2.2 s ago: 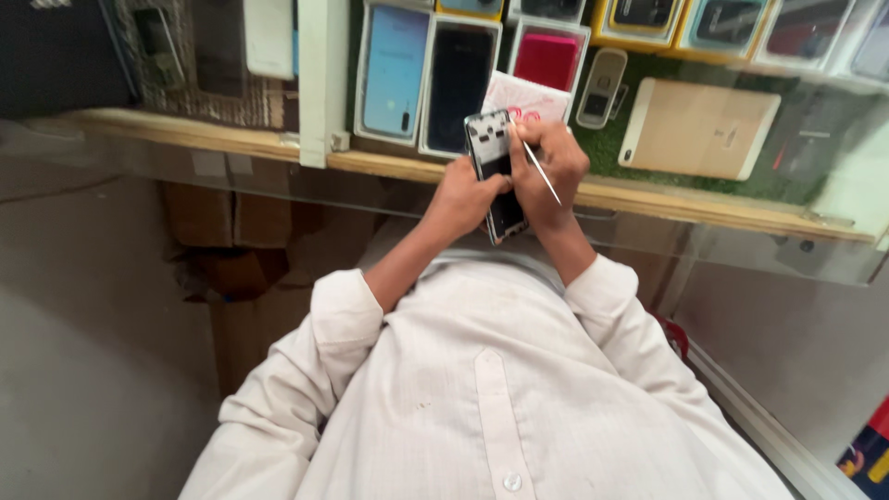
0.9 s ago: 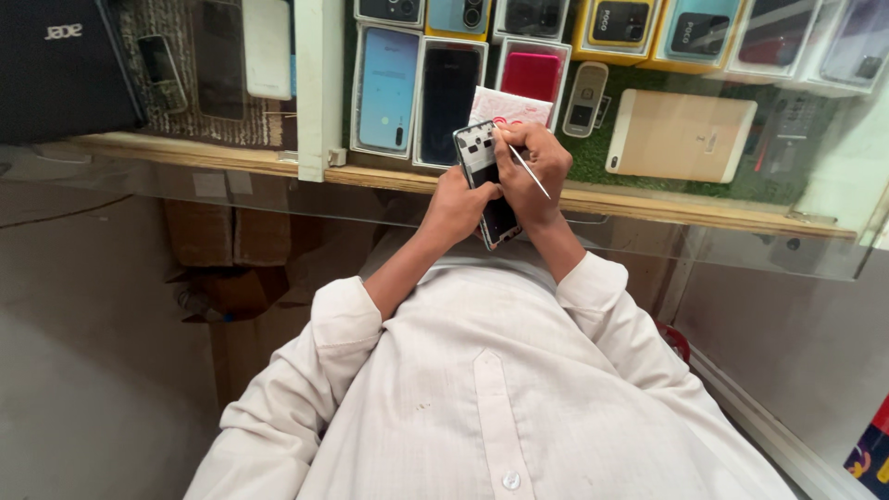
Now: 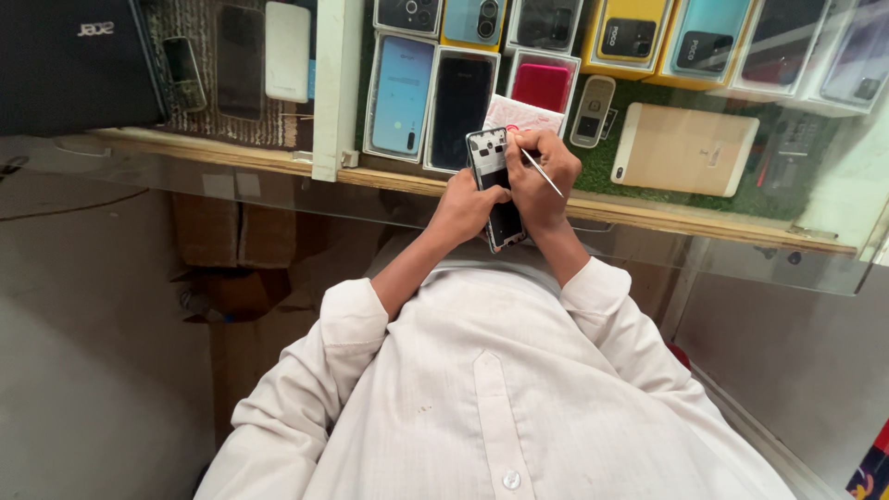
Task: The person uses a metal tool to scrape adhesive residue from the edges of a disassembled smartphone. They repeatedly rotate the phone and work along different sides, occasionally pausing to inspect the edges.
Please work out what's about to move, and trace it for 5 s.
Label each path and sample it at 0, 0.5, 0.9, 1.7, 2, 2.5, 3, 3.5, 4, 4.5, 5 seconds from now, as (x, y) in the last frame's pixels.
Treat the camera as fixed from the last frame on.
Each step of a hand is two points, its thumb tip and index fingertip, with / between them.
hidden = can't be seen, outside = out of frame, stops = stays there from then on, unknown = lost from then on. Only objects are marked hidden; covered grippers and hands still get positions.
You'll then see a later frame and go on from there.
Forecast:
disassembled smartphone: (496, 187) (486, 209) (477, 224) (483, 234) (483, 234) (482, 234) (480, 233) stops
metal tweezers: (539, 168) (588, 185) (569, 193) (566, 220) (564, 223) (561, 219) (564, 220) (562, 215) (557, 216) (542, 210) (540, 207)
left hand: (504, 193)/(502, 193) (489, 209)/(495, 212) (480, 219)/(492, 226) (489, 213)/(495, 226) stops
right hand: (510, 134)/(519, 141) (551, 166)/(556, 158) (526, 183)/(530, 176) (531, 198)/(539, 194) (531, 199)/(536, 195) (526, 196)/(533, 193) (528, 196)/(535, 195) (524, 194)/(532, 195) (516, 193)/(526, 196) (506, 190)/(515, 193) (497, 183)/(507, 186)

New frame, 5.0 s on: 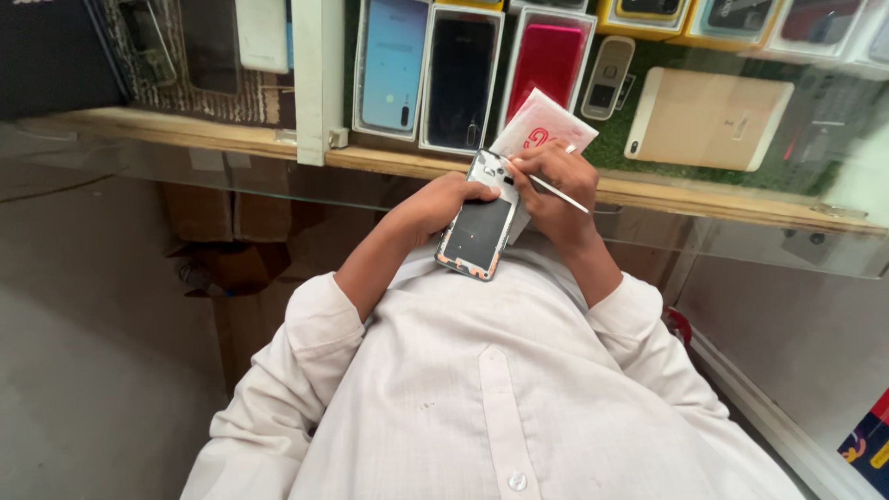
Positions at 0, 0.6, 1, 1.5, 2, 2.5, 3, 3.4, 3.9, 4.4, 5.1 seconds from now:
metal tweezers: (551, 187) (533, 175) (536, 171) (534, 164) (538, 170) stops
right hand: (504, 161)/(515, 165) (495, 157)/(502, 156) (492, 156)/(498, 155) (491, 152)/(495, 149) (496, 149)/(500, 150) (488, 154)/(495, 152) (488, 156)/(493, 153) (489, 154)/(492, 153) (488, 157)/(494, 154) stops

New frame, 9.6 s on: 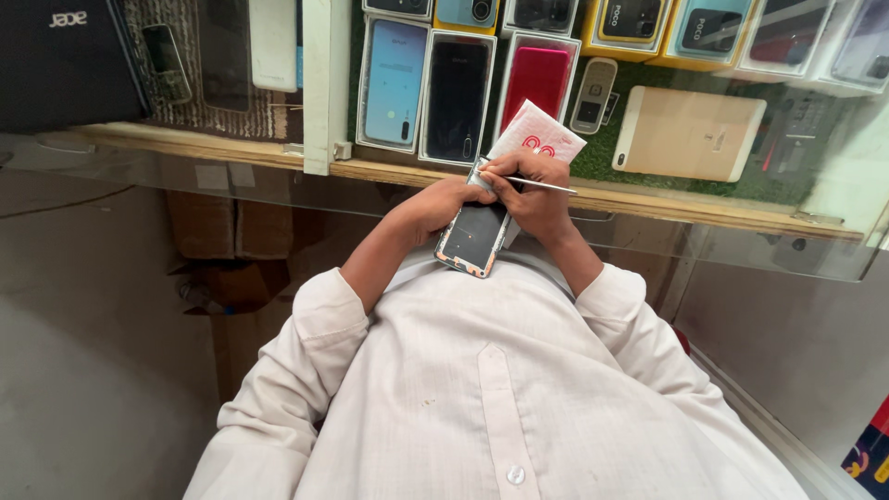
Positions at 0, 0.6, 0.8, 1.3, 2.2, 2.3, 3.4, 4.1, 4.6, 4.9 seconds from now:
disassembled smartphone: (475, 218) (475, 218) (474, 219) (473, 217) (475, 214) (476, 213) (554, 358) (517, 245) (518, 223) (516, 221)
metal tweezers: (532, 182) (531, 183) (529, 183) (527, 181) (529, 176) (531, 175) (833, 293) (674, 157) (617, 108) (592, 87)
left hand: (491, 192)/(500, 200) (489, 194)/(497, 202) (489, 194)/(497, 201) (489, 193)/(495, 201) (489, 192)/(495, 201) (491, 190)/(498, 199) (570, 373)/(563, 345) (550, 219)/(562, 196) (541, 197)/(546, 192) (537, 193)/(551, 179)
right hand: (485, 174)/(492, 172) (485, 174)/(492, 170) (486, 174)/(492, 170) (485, 176)/(490, 172) (491, 162)/(495, 156) (492, 161)/(496, 157) (810, 351)/(705, 228) (566, 124)/(561, 148) (559, 114)/(561, 125) (572, 109)/(560, 121)

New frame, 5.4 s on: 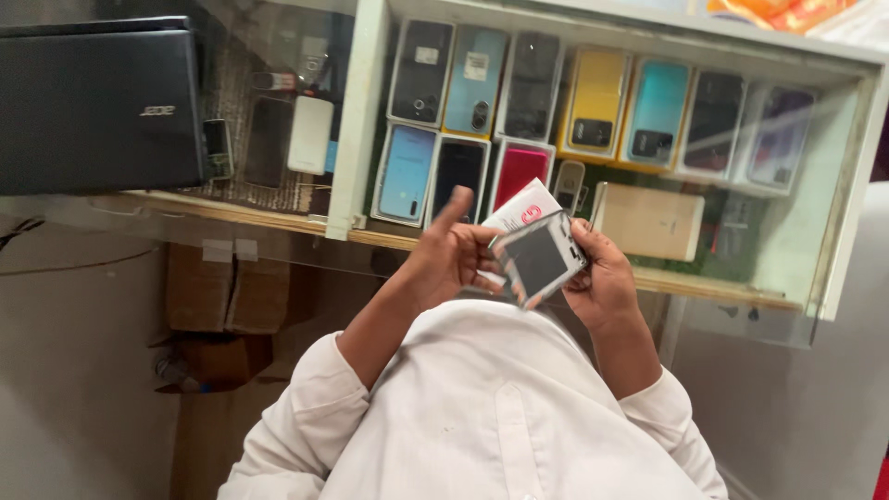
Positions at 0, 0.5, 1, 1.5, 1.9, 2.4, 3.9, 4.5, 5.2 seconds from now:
disassembled smartphone: (539, 260) (493, 230) (481, 245) (491, 225) stops
metal tweezers: (596, 215) (575, 223) (557, 230) (618, 263) (568, 283) (548, 307) (549, 300) (548, 295) (546, 284)
left hand: (459, 191)/(521, 243) (509, 246)/(499, 214) (497, 251)/(491, 243) (503, 224)/(497, 223) (496, 222)/(490, 229) (496, 222)/(492, 225) stops
right hand: (582, 223)/(572, 233) (558, 259)/(557, 262) (536, 228)/(542, 208) (632, 252)/(592, 249) (543, 263)/(549, 259) (527, 282)/(535, 279) (529, 272)/(536, 273) (527, 266)/(533, 267) (523, 255)/(530, 257)

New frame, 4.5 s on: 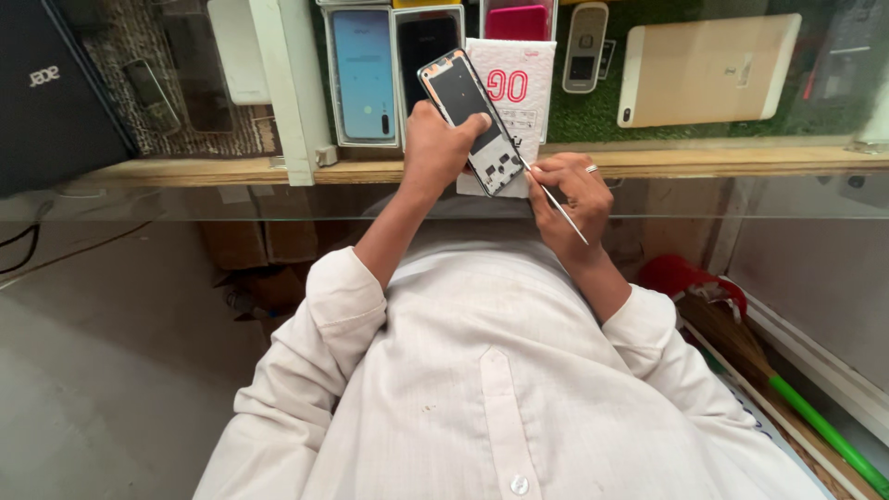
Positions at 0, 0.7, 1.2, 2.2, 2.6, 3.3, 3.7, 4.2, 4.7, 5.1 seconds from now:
metal tweezers: (556, 203) (552, 190) (538, 170) (532, 164) (534, 158) (526, 140) (528, 146) (511, 117) (503, 100) (499, 90)
right hand: (527, 170)/(534, 172) (520, 156)/(528, 159) (509, 142)/(519, 140) (505, 130)/(511, 130) (506, 121)/(514, 125) (494, 106)/(500, 105) (497, 112)/(501, 110) (484, 81)/(492, 83) (468, 64)/(476, 63) (462, 55)/(470, 53)

